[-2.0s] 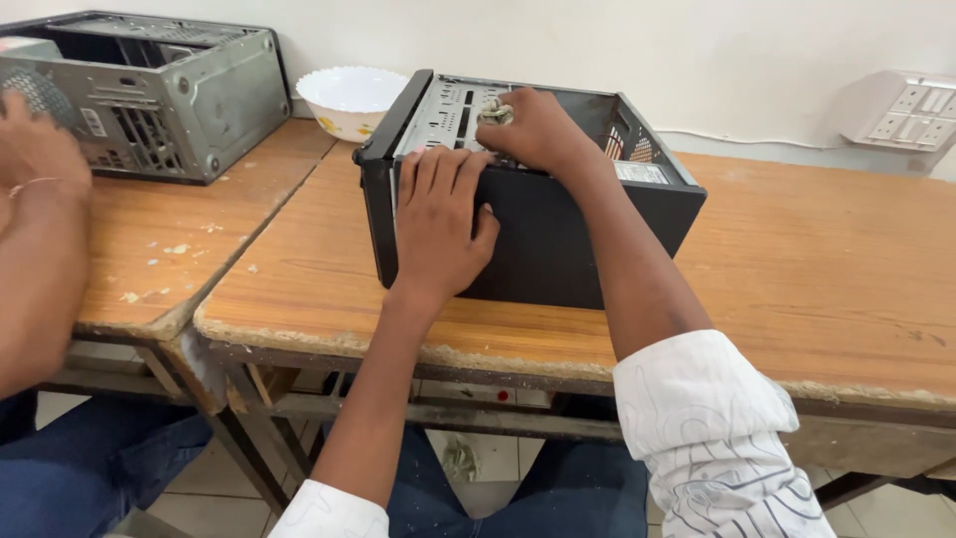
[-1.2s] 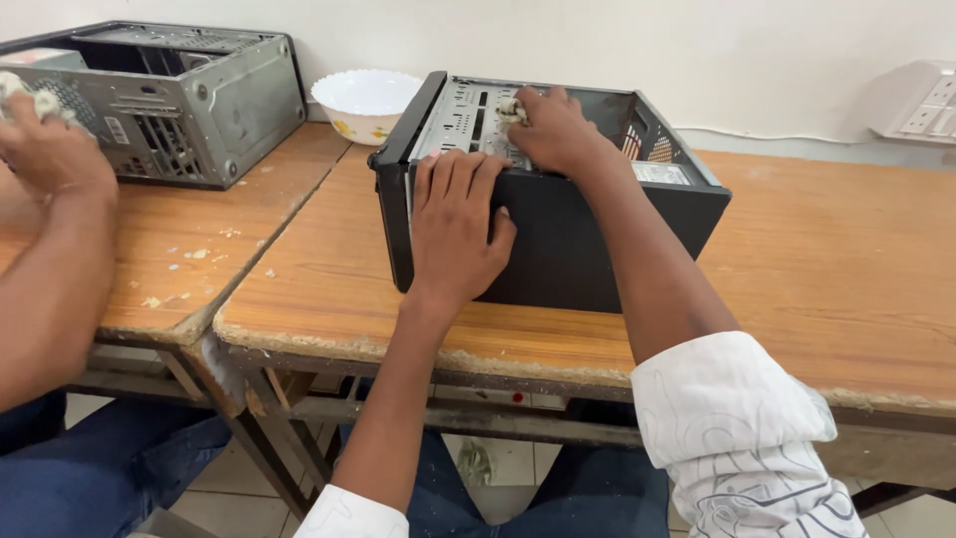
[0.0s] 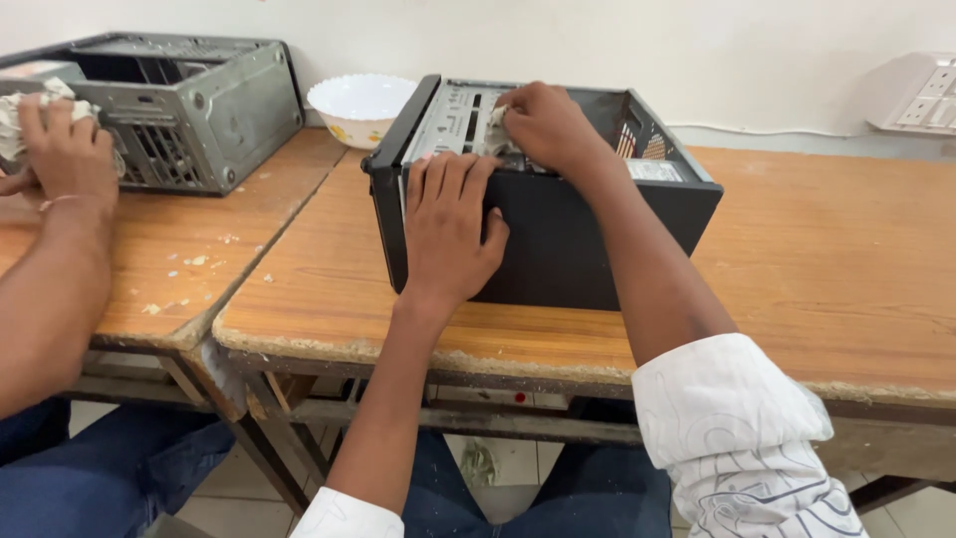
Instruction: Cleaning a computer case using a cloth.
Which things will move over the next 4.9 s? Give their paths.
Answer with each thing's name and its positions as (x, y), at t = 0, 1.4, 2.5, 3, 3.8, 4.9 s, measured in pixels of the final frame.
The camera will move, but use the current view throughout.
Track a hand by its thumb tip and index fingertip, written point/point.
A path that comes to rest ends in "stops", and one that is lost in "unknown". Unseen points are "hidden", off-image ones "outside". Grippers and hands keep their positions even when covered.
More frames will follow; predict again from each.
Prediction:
right hand: (514, 115)/(501, 108) (496, 130)/(511, 102) (490, 121)/(506, 121) (496, 132)/(500, 98) (494, 125)/(504, 97) (488, 132)/(495, 107)

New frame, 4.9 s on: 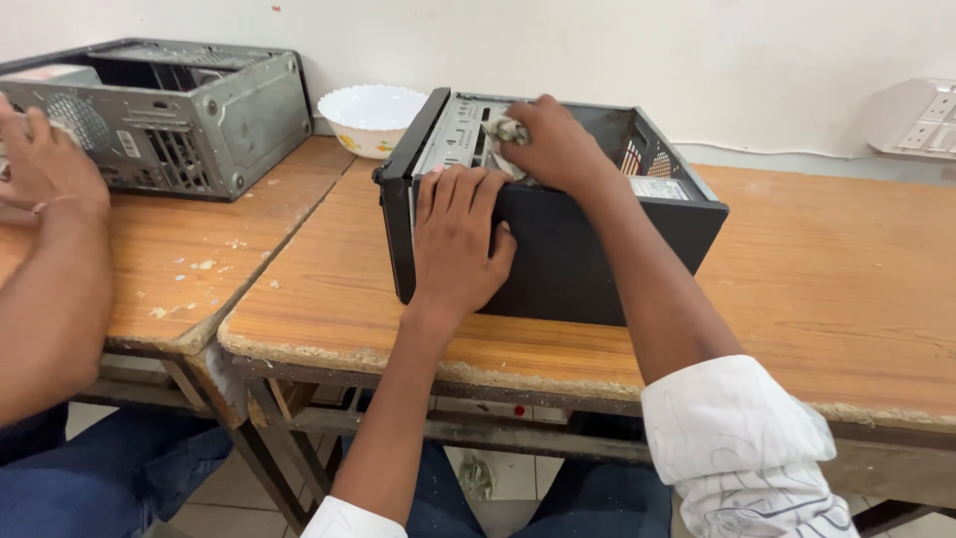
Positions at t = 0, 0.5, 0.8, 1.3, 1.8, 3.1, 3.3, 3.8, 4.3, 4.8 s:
right hand: (499, 146)/(507, 122) (502, 147)/(511, 155) (501, 145)/(516, 122) (503, 147)/(511, 139) (505, 144)/(511, 147) (502, 149)/(514, 119) (502, 144)/(523, 121) (504, 150)/(519, 128) (510, 152)/(514, 123) (509, 151)/(515, 137)

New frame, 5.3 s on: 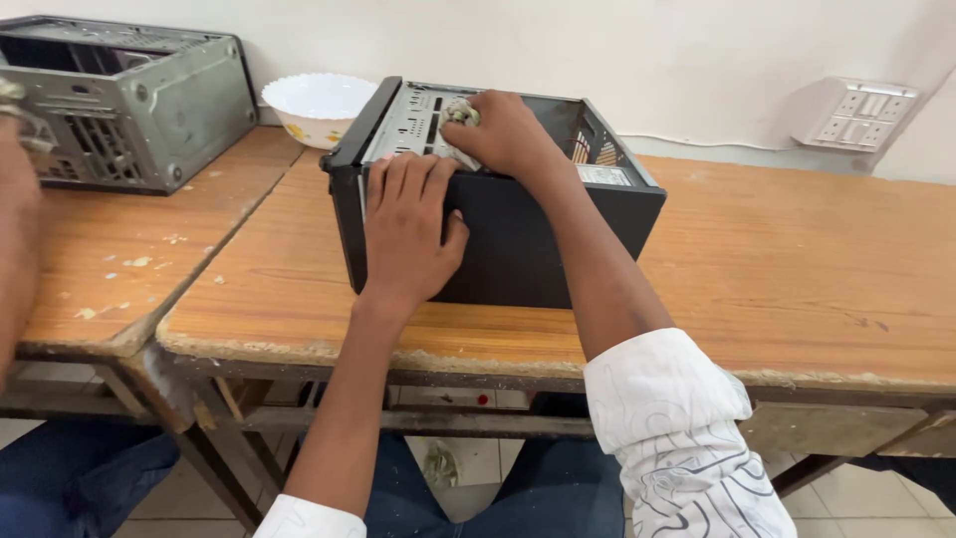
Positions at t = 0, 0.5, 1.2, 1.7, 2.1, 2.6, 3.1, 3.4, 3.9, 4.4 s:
crumpled off-white cloth: (459, 123) (483, 149) (600, 182) (499, 189) (625, 192) (613, 213) (476, 262) (514, 243) (490, 264) (479, 276)
right hand: (451, 126)/(473, 130) (471, 154)/(486, 140) (593, 170)/(602, 162) (482, 184)/(500, 176) (601, 191)/(617, 182) (602, 205)/(607, 178) (480, 296)/(449, 278) (518, 245)/(479, 226) (488, 278)/(454, 263) (480, 299)/(443, 292)

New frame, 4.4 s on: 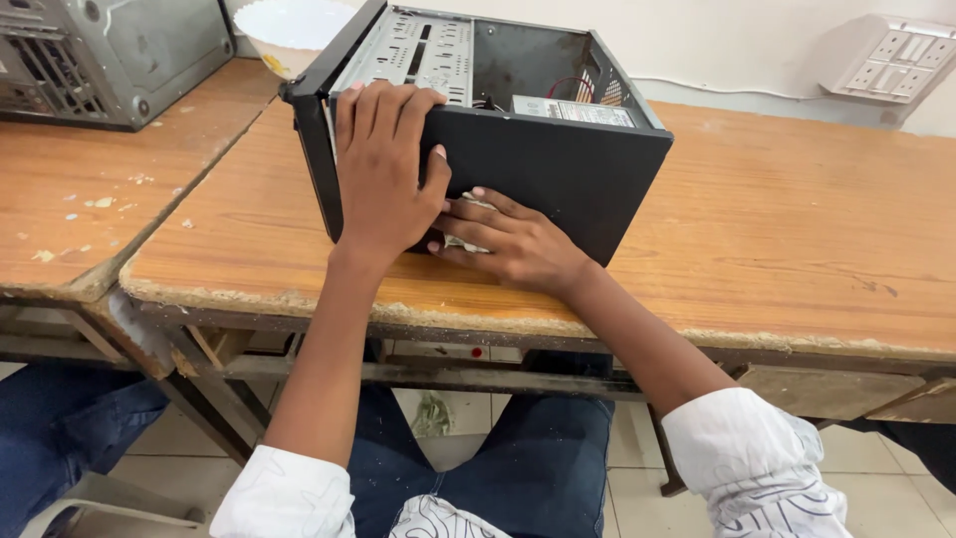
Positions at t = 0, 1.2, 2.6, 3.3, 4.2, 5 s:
crumpled off-white cloth: (469, 226) (470, 233) (528, 210) (524, 219) (518, 243) (534, 238)
right hand: (469, 251)/(430, 242) (487, 239)/(446, 222) (523, 209)/(524, 187) (526, 220)/(529, 195) (531, 230)/(537, 216) (548, 230)/(557, 216)

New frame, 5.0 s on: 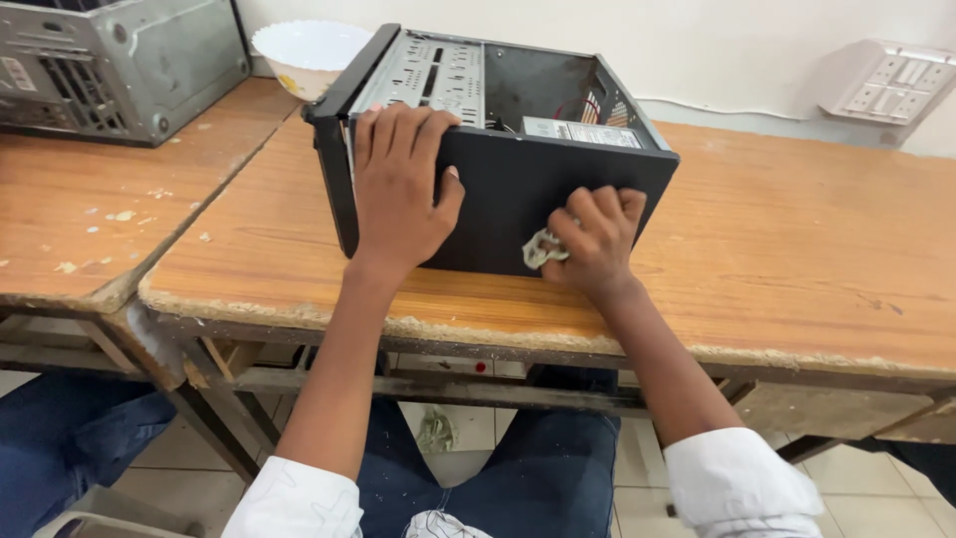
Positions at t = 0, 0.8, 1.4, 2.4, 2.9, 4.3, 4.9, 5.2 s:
crumpled off-white cloth: (544, 247) (533, 253) (534, 211) (597, 194) (528, 244) (593, 197) (577, 197) (554, 218)
right hand: (557, 238)/(566, 225) (545, 239)/(546, 226) (533, 230)/(552, 216) (603, 199)/(609, 191) (536, 241)/(535, 228) (600, 201)/(608, 186) (586, 194)/(596, 183) (569, 229)/(559, 210)

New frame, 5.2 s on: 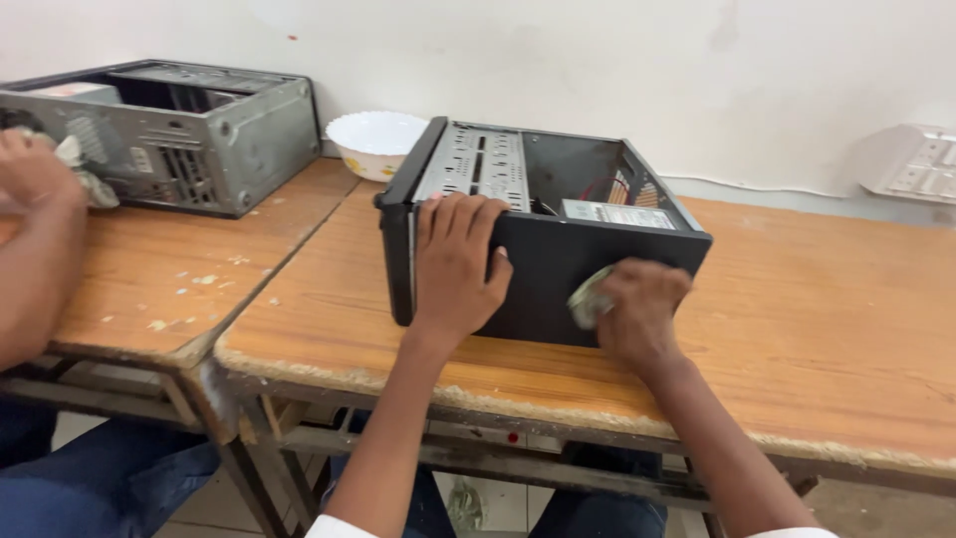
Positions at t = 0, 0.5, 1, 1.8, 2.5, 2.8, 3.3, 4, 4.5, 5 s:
crumpled off-white cloth: (592, 299) (602, 280) (566, 232) (466, 184) (486, 176) (493, 175) (493, 174) (502, 175) (504, 172) (492, 170)
right hand: (606, 309)/(596, 292) (614, 278)/(622, 269) (581, 239)/(584, 215) (466, 153)/(512, 149) (482, 185)/(478, 168) (494, 179)/(514, 149) (490, 182)/(506, 154) (496, 180)/(515, 153) (497, 179)/(528, 169) (495, 181)/(501, 153)

